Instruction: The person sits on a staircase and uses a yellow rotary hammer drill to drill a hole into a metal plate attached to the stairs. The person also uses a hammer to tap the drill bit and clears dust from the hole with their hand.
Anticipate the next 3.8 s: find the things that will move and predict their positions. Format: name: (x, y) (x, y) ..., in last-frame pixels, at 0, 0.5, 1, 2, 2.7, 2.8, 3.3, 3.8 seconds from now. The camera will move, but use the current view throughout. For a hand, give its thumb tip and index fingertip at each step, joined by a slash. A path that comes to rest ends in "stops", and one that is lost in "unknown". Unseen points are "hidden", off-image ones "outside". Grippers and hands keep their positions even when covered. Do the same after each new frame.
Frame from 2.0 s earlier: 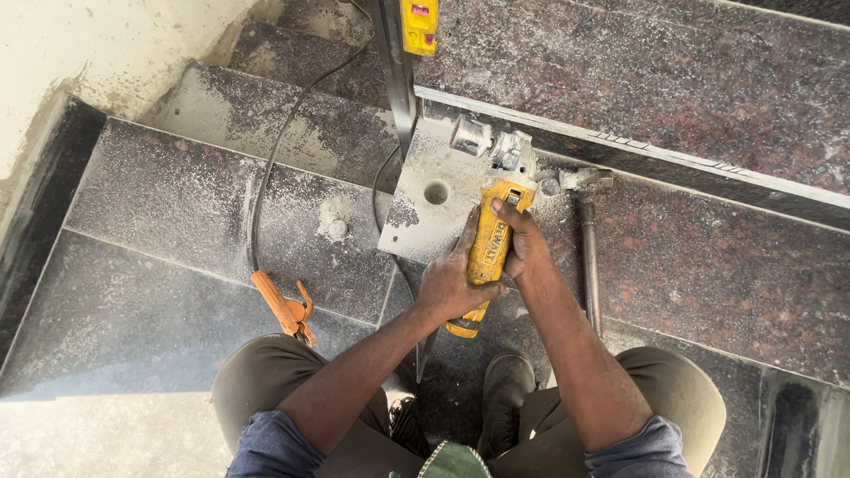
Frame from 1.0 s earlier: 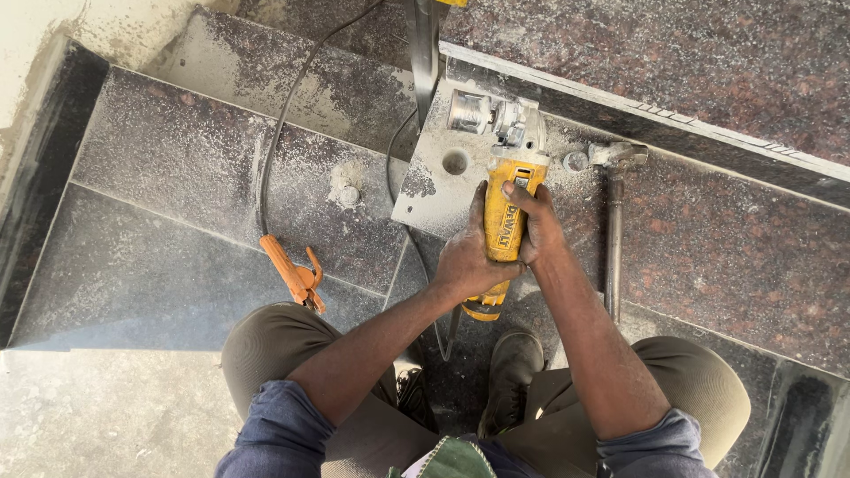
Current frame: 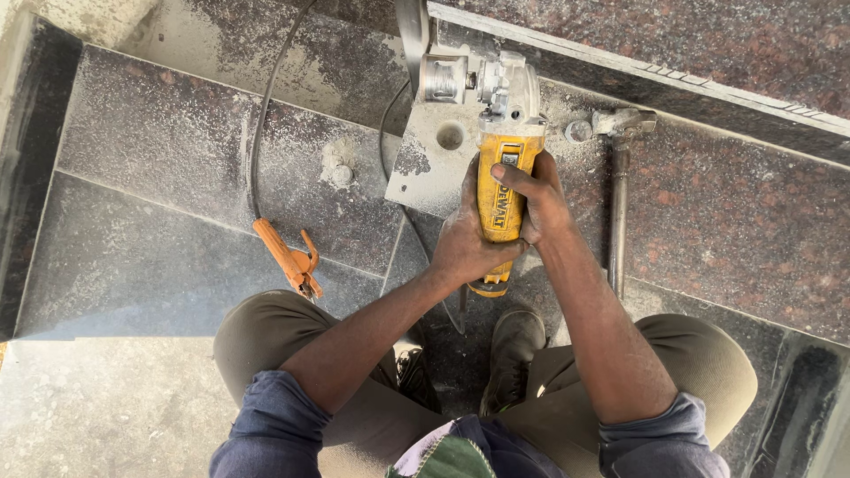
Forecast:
yellow DeWalt angle grinder with core bit: (503, 175) (504, 174) (503, 174) (503, 178) (504, 174) (505, 173) (504, 172) (551, 156)
left hand: (523, 244)/(469, 157) (523, 242)/(468, 155) (518, 242)/(467, 157) (520, 230)/(473, 152) (519, 234)/(469, 157) (519, 235)/(470, 159) (524, 231)/(474, 147) (538, 230)/(487, 150)
right hand: (499, 174)/(502, 144) (500, 174)/(498, 142) (506, 156)/(500, 143) (515, 151)/(501, 143) (522, 145)/(494, 153) (525, 142)/(494, 152) (522, 141)/(494, 146) (619, 132)/(539, 123)

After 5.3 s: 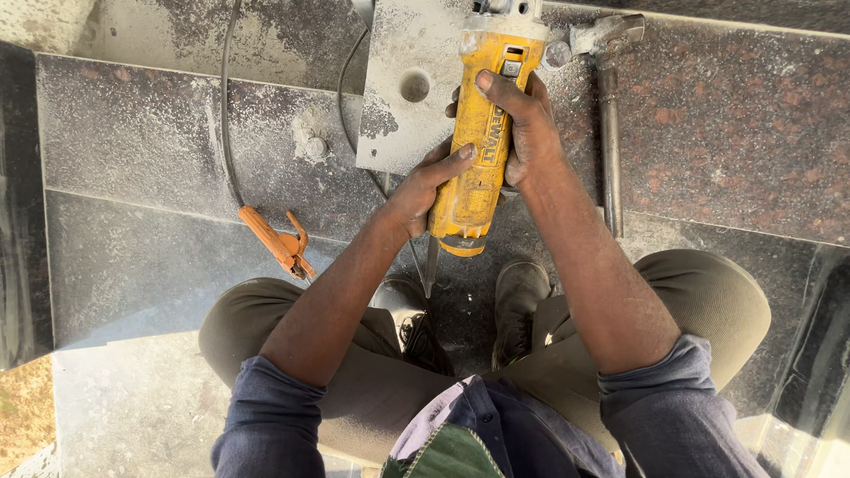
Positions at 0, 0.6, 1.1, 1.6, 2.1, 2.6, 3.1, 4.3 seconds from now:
yellow DeWalt angle grinder with core bit: (489, 110) (487, 112) (484, 114) (480, 119) (473, 122) (464, 119) (465, 120) (477, 123)
left hand: (468, 149)/(476, 143) (470, 151)/(478, 144) (472, 152)/(478, 141) (476, 151)/(477, 143) (483, 158)/(481, 143) (478, 154)/(476, 140) (480, 156)/(476, 141) (498, 168)/(488, 147)
right hand: (485, 84)/(476, 71) (481, 87)/(477, 74) (475, 91)/(473, 77) (471, 93)/(472, 81) (464, 99)/(464, 90) (473, 92)/(457, 91) (473, 92)/(457, 92) (504, 81)/(464, 101)

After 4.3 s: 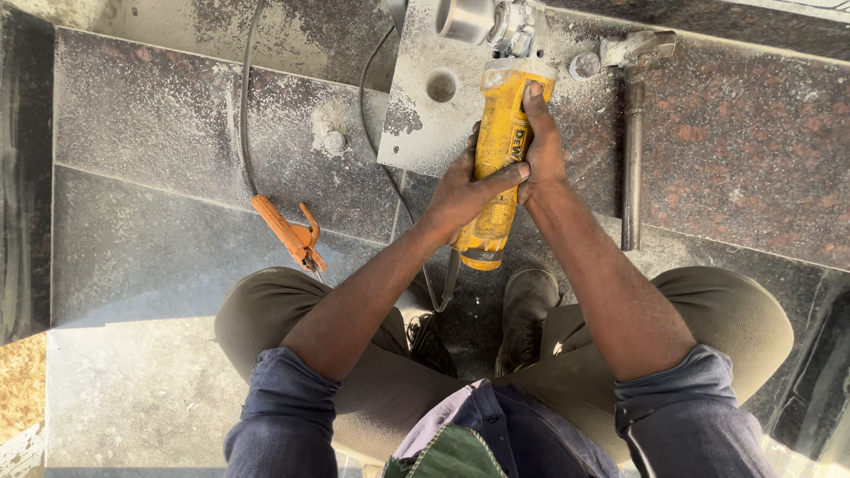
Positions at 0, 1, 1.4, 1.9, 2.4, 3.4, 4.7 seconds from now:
yellow DeWalt angle grinder with core bit: (507, 126) (527, 113) (526, 110) (522, 113) (528, 114) (531, 114) (538, 101)
left hand: (526, 173)/(514, 151) (519, 104)/(519, 100) (515, 101)/(517, 101) (508, 99)/(517, 99) (512, 99)/(521, 103) (518, 97)/(527, 102) (525, 86)/(536, 93)
right hand: (540, 86)/(495, 104) (517, 159)/(541, 61) (509, 162)/(533, 78) (510, 160)/(532, 72) (519, 158)/(536, 72) (524, 157)/(534, 73) (531, 146)/(542, 63)

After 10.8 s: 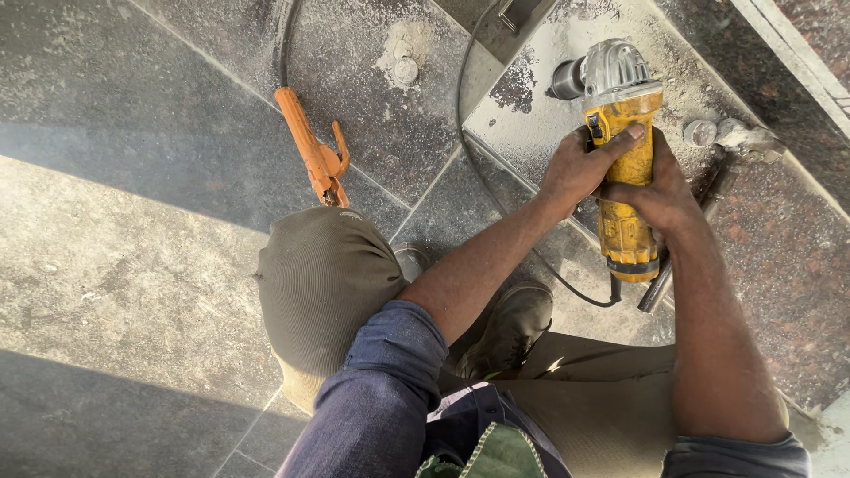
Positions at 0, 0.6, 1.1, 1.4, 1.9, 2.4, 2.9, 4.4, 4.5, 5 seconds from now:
left hand: (631, 136)/(620, 147) (625, 133)/(611, 142) (624, 133)/(610, 142) (620, 132)/(607, 142) (620, 133)/(603, 144) (620, 134)/(604, 144) (615, 132)/(599, 146) stops
right hand: (605, 195)/(639, 127) (599, 194)/(631, 132) (596, 195)/(629, 133) (593, 194)/(631, 132) (593, 195)/(629, 136) (592, 196)/(629, 134) (589, 194)/(625, 137) stops

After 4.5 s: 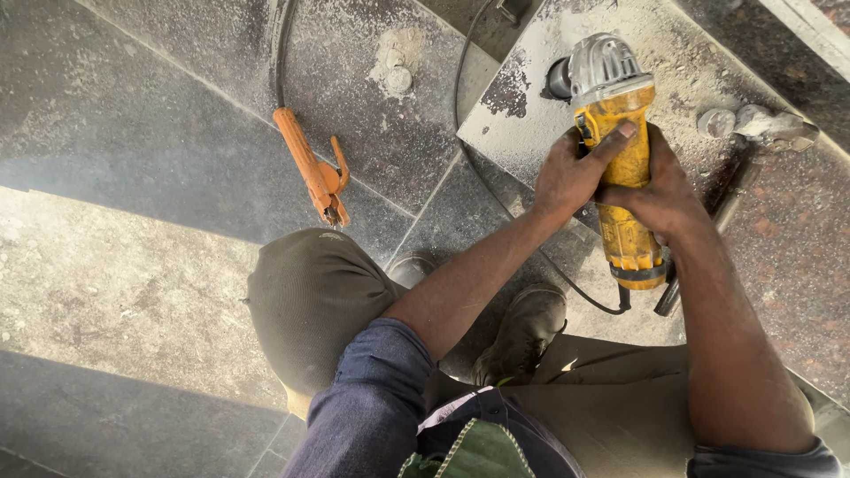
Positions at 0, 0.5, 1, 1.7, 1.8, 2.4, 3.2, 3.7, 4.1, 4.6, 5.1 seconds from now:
yellow DeWalt angle grinder with core bit: (623, 155) (628, 158) (624, 158) (610, 159) (615, 161) (620, 161) (617, 163) (621, 160) (607, 156) (612, 162) (665, 168)
left hand: (626, 134)/(612, 144) (627, 137)/(608, 143) (625, 139)/(607, 145) (613, 135)/(595, 146) (618, 137)/(598, 147) (622, 139)/(600, 149) (622, 142)/(598, 152) (629, 139)/(609, 142) (610, 127)/(587, 140) (618, 134)/(595, 146) (685, 169)/(643, 147)
right hand: (599, 199)/(635, 129) (601, 198)/(632, 134) (599, 201)/(632, 136) (587, 197)/(625, 131) (590, 199)/(630, 132) (597, 201)/(632, 135) (595, 203)/(628, 139) (598, 203)/(633, 138) (585, 191)/(625, 126) (590, 196)/(624, 133) (667, 178)/(673, 141)

